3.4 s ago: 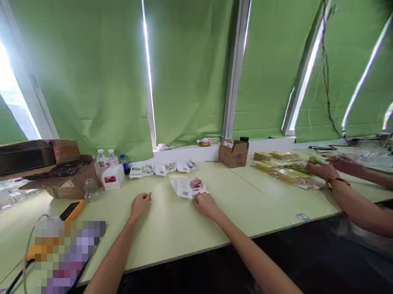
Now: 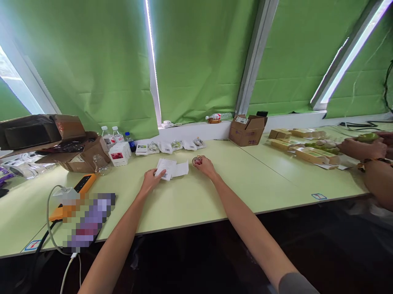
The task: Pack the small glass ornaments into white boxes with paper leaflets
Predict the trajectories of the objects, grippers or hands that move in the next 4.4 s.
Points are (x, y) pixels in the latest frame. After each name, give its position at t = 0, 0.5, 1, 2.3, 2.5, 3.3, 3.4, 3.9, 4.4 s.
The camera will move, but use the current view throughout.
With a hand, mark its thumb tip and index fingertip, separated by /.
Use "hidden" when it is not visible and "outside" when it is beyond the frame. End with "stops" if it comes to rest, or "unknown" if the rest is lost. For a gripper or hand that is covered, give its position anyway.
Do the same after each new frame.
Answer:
white box with red flower picture: (165, 169) (168, 169) (171, 169) (175, 173) (174, 173) (173, 173) (173, 173) (170, 169) (167, 167)
left hand: (165, 171)/(163, 173) (165, 174)/(163, 173) (167, 175)/(165, 173) (170, 175)/(172, 174) (170, 175)/(171, 174) (169, 176)/(172, 173) (169, 176)/(172, 173) (164, 170)/(168, 171) (161, 169)/(164, 170)
right hand: (195, 166)/(199, 159) (195, 160)/(202, 153) (181, 172)/(179, 173) (181, 177)/(177, 173) (180, 178)/(176, 174) (179, 180)/(175, 174) (179, 179)/(175, 175) (178, 180)/(173, 167) (178, 181)/(172, 178)

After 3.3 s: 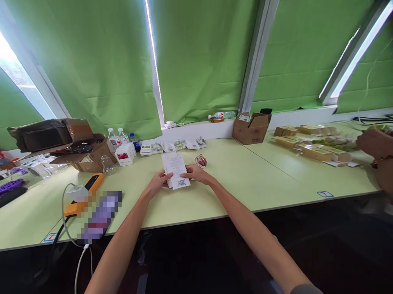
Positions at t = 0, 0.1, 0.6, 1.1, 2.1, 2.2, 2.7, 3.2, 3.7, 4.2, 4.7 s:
white box with red flower picture: (176, 171) (176, 171) (173, 168) (170, 166) (175, 170) (175, 170) (174, 173) (169, 173) (172, 170) stops
left hand: (172, 174)/(175, 171) (172, 174)/(175, 171) (167, 169)/(171, 169) (165, 168)/(167, 169) (168, 171)/(172, 168) (168, 172)/(172, 168) (166, 170)/(174, 168) (167, 171)/(173, 170) (170, 172)/(170, 167) (167, 170)/(166, 167) (167, 171)/(165, 168)
right hand: (181, 178)/(178, 173) (181, 177)/(178, 173) (181, 178)/(176, 166) (181, 180)/(175, 176) (181, 169)/(182, 174) (181, 168)/(181, 175) (181, 168)/(182, 175) (176, 176)/(176, 166) (176, 176)/(174, 170) (179, 171)/(176, 173) (178, 172)/(178, 176)

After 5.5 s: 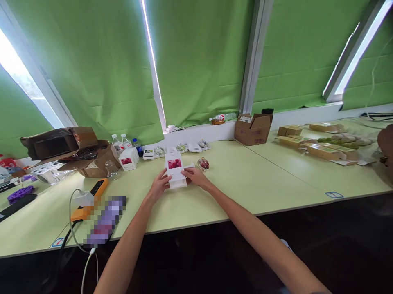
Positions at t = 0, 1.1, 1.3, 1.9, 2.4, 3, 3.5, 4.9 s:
right hand: (182, 173)/(182, 177) (184, 180)/(178, 165) (184, 179)/(179, 166) (185, 177)/(180, 168) (183, 178)/(180, 168) (181, 183)/(177, 167) (182, 179)/(179, 165) (182, 176)/(179, 167)

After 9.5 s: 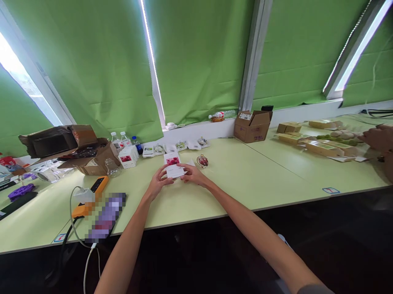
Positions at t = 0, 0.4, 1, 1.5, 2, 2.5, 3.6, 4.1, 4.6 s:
white box with red flower picture: (174, 167) (174, 167) (173, 168) (173, 167) (173, 168) (173, 168) (173, 169) (149, 168) (151, 175)
white paper insert: (189, 163) (189, 163) (189, 163) (189, 163) (189, 163) (189, 163) (189, 163) (177, 170) (179, 170)
left hand: (172, 179)/(169, 164) (172, 178)/(169, 165) (171, 178)/(169, 165) (171, 179)/(169, 166) (172, 178)/(169, 167) (172, 178)/(169, 167) (168, 174)/(169, 168) (144, 170)/(144, 170) (148, 172)/(145, 169)
right hand: (181, 179)/(177, 165) (181, 179)/(177, 165) (181, 178)/(177, 166) (180, 177)/(176, 167) (180, 178)/(177, 167) (180, 178)/(176, 167) (180, 176)/(176, 169) (182, 173)/(179, 170) (193, 164)/(189, 161)

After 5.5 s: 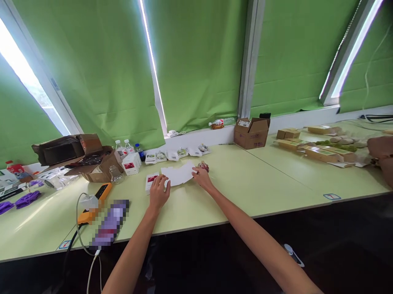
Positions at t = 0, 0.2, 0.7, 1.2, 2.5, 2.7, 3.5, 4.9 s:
white paper insert: (178, 174) (176, 168) (172, 167) (172, 172) (175, 174) (170, 174) (171, 172) (173, 169)
left hand: (171, 183)/(170, 181) (176, 185)/(174, 190) (176, 175)/(176, 176) (178, 178)/(172, 172) (181, 180)/(175, 173) (177, 178)/(172, 174) (176, 178)/(175, 176) (179, 178)/(176, 173)
right hand: (192, 173)/(189, 169) (190, 171)/(188, 165) (188, 174)/(185, 165) (188, 174)/(189, 164) (187, 171)/(188, 176) (187, 171)/(186, 176) (183, 182)/(183, 176) (186, 172)/(189, 180)

